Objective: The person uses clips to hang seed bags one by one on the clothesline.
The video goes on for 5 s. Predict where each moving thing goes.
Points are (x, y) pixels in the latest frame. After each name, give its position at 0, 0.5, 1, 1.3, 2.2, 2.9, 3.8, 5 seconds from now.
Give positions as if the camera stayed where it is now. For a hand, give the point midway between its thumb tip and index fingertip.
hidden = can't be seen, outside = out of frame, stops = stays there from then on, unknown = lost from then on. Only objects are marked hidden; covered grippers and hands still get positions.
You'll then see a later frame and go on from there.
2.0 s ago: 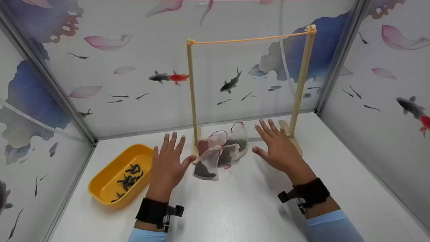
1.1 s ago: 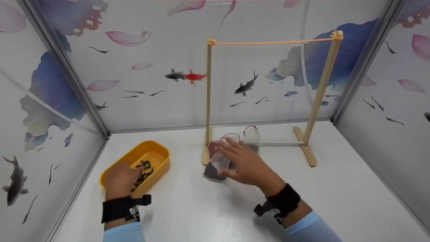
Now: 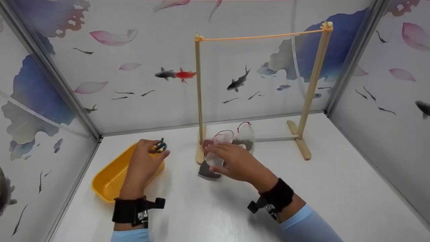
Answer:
mesh bag of dark seeds: (211, 167) (211, 167) (211, 167) (211, 167) (218, 164) (224, 137) (214, 68) (217, 78)
dark green clip: (159, 146) (220, 137) (223, 139) (223, 141) (236, 140) (240, 126) (225, 35) (216, 54)
left hand: (170, 148) (224, 139) (227, 136) (226, 137) (219, 153) (222, 128) (210, 56) (205, 89)
right hand: (212, 160) (229, 138) (231, 140) (232, 141) (243, 143) (247, 125) (235, 32) (248, 83)

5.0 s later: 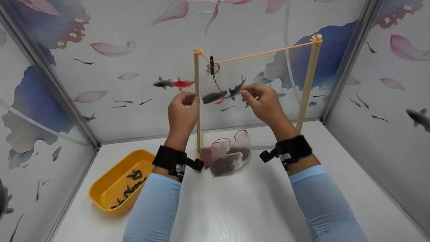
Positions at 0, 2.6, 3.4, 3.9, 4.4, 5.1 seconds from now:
dark green clip: hidden hidden (217, 158) (226, 149) (223, 150) (231, 145)
left hand: (201, 99) (138, 162) (217, 150) (218, 149) (228, 155) (230, 161)
right hand: (243, 93) (198, 183) (220, 158) (225, 152) (226, 151) (237, 144)

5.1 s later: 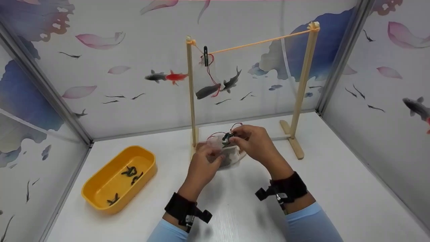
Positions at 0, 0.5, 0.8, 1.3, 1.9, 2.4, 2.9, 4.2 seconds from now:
mesh bag of gray seeds: (227, 158) (230, 155) (230, 154) (218, 146) (202, 125) (189, 84) (200, 73) (201, 82)
dark green clip: (227, 138) (234, 134) (234, 134) (234, 133) (236, 120) (223, 48) (205, 39) (205, 53)
left hand: (226, 155) (239, 160) (235, 157) (225, 146) (199, 112) (187, 70) (198, 57) (196, 86)
right hand: (234, 138) (240, 137) (241, 137) (241, 133) (244, 118) (233, 47) (213, 35) (225, 54)

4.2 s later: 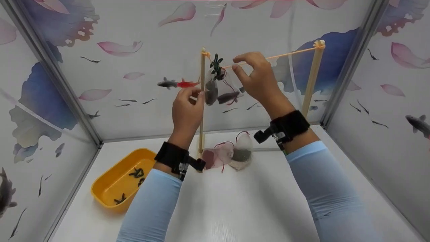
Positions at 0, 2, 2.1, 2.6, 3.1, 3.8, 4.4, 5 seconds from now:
dark green clip: hidden hidden hidden hidden hidden (149, 145) (222, 138) (231, 137)
left hand: (206, 94) (140, 182) (141, 182) (142, 183) (140, 181) (152, 145) (223, 143) (227, 145)
right hand: (236, 66) (202, 180) stops

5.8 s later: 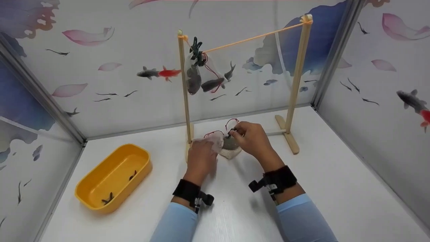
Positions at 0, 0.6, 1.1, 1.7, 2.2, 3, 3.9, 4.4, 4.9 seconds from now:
yellow plastic tray: (114, 178) (114, 178) (114, 178) (114, 178) (114, 178) (114, 178) (114, 178) (114, 178) (130, 163)
mesh bag of red seeds: (212, 141) (209, 142) (213, 140) (225, 97) (220, 78) (222, 84) stops
dark green clip: (231, 132) (232, 130) (231, 127) (237, 74) (224, 41) (222, 55) stops
left hand: (218, 149) (221, 147) (222, 138) (222, 89) (216, 67) (217, 69) (180, 143) (147, 177) (156, 172)
right hand: (235, 133) (236, 131) (237, 126) (246, 72) (228, 36) (225, 49) (236, 112) (206, 146) (206, 150)

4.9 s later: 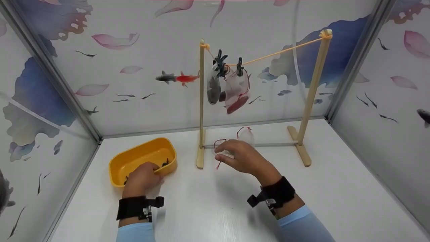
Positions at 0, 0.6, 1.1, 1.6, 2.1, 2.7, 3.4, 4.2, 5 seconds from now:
yellow plastic tray: (143, 163) (145, 163) (145, 163) (149, 165) stops
mesh bag of green seeds: (245, 136) (245, 136) (245, 136) (245, 136) (245, 136) (245, 136) (245, 136) (250, 144) (252, 135)
dark green clip: (165, 163) (167, 160) (165, 158) (177, 151) (197, 140) (242, 142) (250, 139) (265, 128) (263, 122)
left hand: (167, 174) (179, 166) (175, 162) (179, 164) (191, 141) (236, 140) (242, 136) (248, 142) (249, 128)
right hand: (219, 156) (219, 159) (211, 164) (216, 158) (233, 140) (239, 148) (247, 141) (262, 127) (265, 120)

